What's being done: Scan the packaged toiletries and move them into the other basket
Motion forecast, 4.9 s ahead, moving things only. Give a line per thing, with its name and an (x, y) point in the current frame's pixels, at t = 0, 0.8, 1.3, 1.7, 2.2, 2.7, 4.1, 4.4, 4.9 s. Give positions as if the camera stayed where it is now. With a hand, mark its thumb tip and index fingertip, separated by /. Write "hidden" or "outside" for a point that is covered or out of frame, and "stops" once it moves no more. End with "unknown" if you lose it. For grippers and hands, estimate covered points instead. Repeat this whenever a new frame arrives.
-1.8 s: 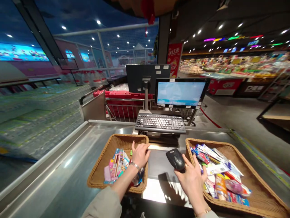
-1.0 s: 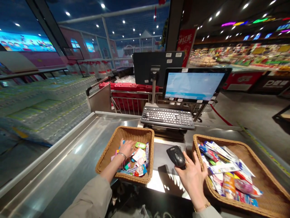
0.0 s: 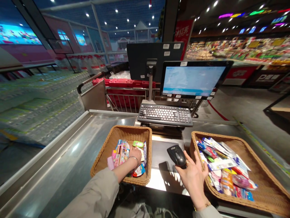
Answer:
black handheld barcode scanner: (177, 156) (179, 156) (180, 154) (180, 154) (182, 154) (183, 155) (187, 157) (189, 157) (200, 158)
small white and cream packet: hidden hidden (140, 142) (144, 136) (154, 135) (163, 135) (173, 137) (176, 137) (183, 137)
left hand: (142, 161)/(142, 154) (137, 156)/(136, 150) (137, 145)/(136, 141) (142, 139)/(141, 134) (152, 138)/(151, 132) (160, 138)/(159, 133) (169, 139)/(169, 134) (172, 139)/(172, 133) (179, 140)/(179, 134)
right hand: (178, 163)/(180, 162) (181, 163)/(182, 161) (183, 164)/(183, 160) (184, 163)/(183, 159) (185, 163)/(184, 158) (187, 165)/(187, 159) (193, 167)/(190, 160) (196, 168)/(193, 162) (205, 169)/(203, 163)

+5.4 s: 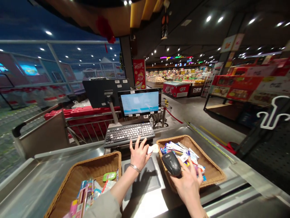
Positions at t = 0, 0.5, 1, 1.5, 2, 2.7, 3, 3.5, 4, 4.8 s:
black handheld barcode scanner: (172, 164) (182, 166) (195, 169) (194, 169) (174, 164) (150, 167) (142, 170) (139, 171) (140, 172) (140, 176)
small white and cream packet: (153, 149) (162, 149) (171, 152) (171, 152) hidden hidden hidden hidden hidden hidden
left hand: (151, 152)/(150, 146) (159, 152)/(158, 147) (168, 152)/(170, 149) (167, 153)/(169, 144) (145, 154)/(148, 145) (104, 174)/(106, 162) (92, 184)/(92, 169) (98, 200)/(102, 175) (86, 199)/(93, 177) (87, 194)/(91, 194)
right hand: (171, 170)/(173, 165) (181, 172)/(185, 166) (192, 175)/(196, 171) (192, 175)/(195, 172) (174, 169)/(177, 163) (151, 175)/(152, 169) (143, 177)/(145, 171) (140, 179)/(142, 177) (141, 179)/(144, 177) (141, 184)/(144, 179)

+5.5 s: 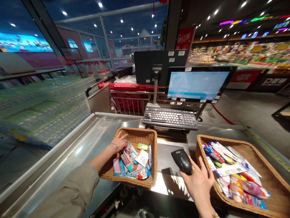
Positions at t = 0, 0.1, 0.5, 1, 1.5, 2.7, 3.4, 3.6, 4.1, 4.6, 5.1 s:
black handheld barcode scanner: (182, 161) (182, 161) (184, 160) (186, 161) (191, 160) (182, 154) (183, 156) (184, 157) (185, 158) (190, 159) (212, 165)
long pink toiletry box: (126, 159) (127, 158) (140, 155) (141, 155) (142, 152) (161, 137) (170, 140) (171, 140) (172, 140) (177, 140) (191, 141)
left hand: (125, 147)/(126, 149) (125, 147)/(125, 148) (135, 151)/(133, 151) (135, 161)/(136, 152) (135, 157)/(134, 152) (153, 141)/(152, 134) (163, 142)/(162, 134) (165, 142)/(163, 135) (166, 142)/(165, 135) (170, 142)/(169, 134) (184, 143)/(183, 135)
right hand: (183, 168)/(185, 165) (183, 168)/(185, 164) (185, 167)/(187, 164) (187, 168)/(188, 165) (193, 169)/(194, 161) (187, 165)/(185, 159) (191, 167)/(188, 159) (192, 168)/(188, 161) (192, 168)/(189, 163) (198, 170)/(194, 163) (216, 175)/(216, 169)

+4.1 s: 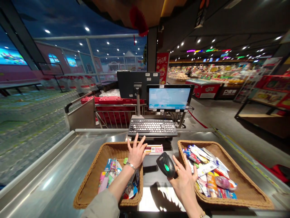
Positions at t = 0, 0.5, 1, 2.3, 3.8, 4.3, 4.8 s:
black handheld barcode scanner: (166, 165) (171, 165) (188, 168) (235, 178) (210, 165) (177, 158) (163, 159)
long pink toiletry box: (154, 149) (157, 148) (168, 148) (190, 152) (210, 157) stops
left hand: (149, 152)/(148, 145) (153, 151)/(152, 144) (165, 150)/(164, 143) (189, 150)/(190, 145) (174, 146)/(173, 135) (140, 152)/(139, 143) (115, 162)/(116, 152)
right hand: (172, 173)/(170, 169) (178, 175)/(174, 169) (192, 175)/(192, 171) (232, 182)/(235, 184) (208, 172)/(213, 168) (177, 165)/(180, 161) (163, 165)/(165, 162)

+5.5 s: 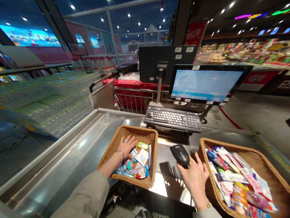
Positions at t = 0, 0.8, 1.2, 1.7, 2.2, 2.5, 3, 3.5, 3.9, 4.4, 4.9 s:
black handheld barcode scanner: (180, 155) (183, 159) (185, 159) (183, 158) (183, 158) (182, 156) (179, 154) (180, 154) (181, 155) (181, 157) (187, 160)
small bright green packet: (143, 145) (143, 145) (143, 145) (140, 145) (143, 151) (143, 152) (142, 155) (141, 147) (151, 138) (164, 138) (174, 140)
left hand: (131, 157)/(138, 142) (140, 147)/(141, 144) (139, 147)/(140, 143) (139, 147)/(138, 144) (140, 160)/(143, 148) (141, 162)/(143, 151) (140, 159)/(141, 155) (139, 149)/(140, 149) (146, 141)/(148, 138) (159, 141)/(161, 138) (169, 143)/(170, 139)
right hand: (179, 162)/(182, 159) (183, 164)/(186, 165) (185, 165)/(188, 166) (182, 164)/(185, 165) (183, 164)/(186, 163) (181, 162)/(183, 163) (177, 160)/(180, 159) (181, 162)/(183, 157) (184, 165)/(184, 160) (186, 167)/(184, 163) (192, 171)/(190, 164)

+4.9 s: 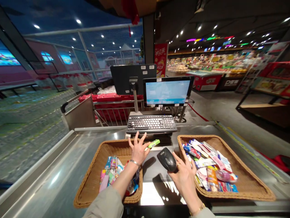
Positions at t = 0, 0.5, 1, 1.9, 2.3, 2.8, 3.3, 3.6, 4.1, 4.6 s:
black handheld barcode scanner: (167, 160) (169, 161) (170, 161) (187, 162) (208, 169) (233, 180) (246, 186) (237, 177) (202, 160) (169, 158)
small bright green packet: (154, 144) (156, 144) (157, 143) (168, 141) (182, 145) (196, 152) (215, 159) stops
left hand: (150, 148)/(151, 145) (152, 148)/(153, 144) (153, 147)/(154, 144) (165, 145)/(166, 142) (180, 148)/(181, 145) (192, 153)/(196, 149) (202, 152)/(206, 140) (195, 151)/(196, 139) (168, 147)/(168, 136) (132, 154)/(131, 144)
right hand: (172, 169)/(170, 163) (175, 170)/(171, 165) (176, 172)/(173, 162) (190, 171)/(189, 162) (207, 174)/(212, 169) (230, 186)/(234, 184) (242, 191)/(244, 192) (233, 182)/(237, 184) (202, 167)/(206, 162) (171, 166)/(172, 159)

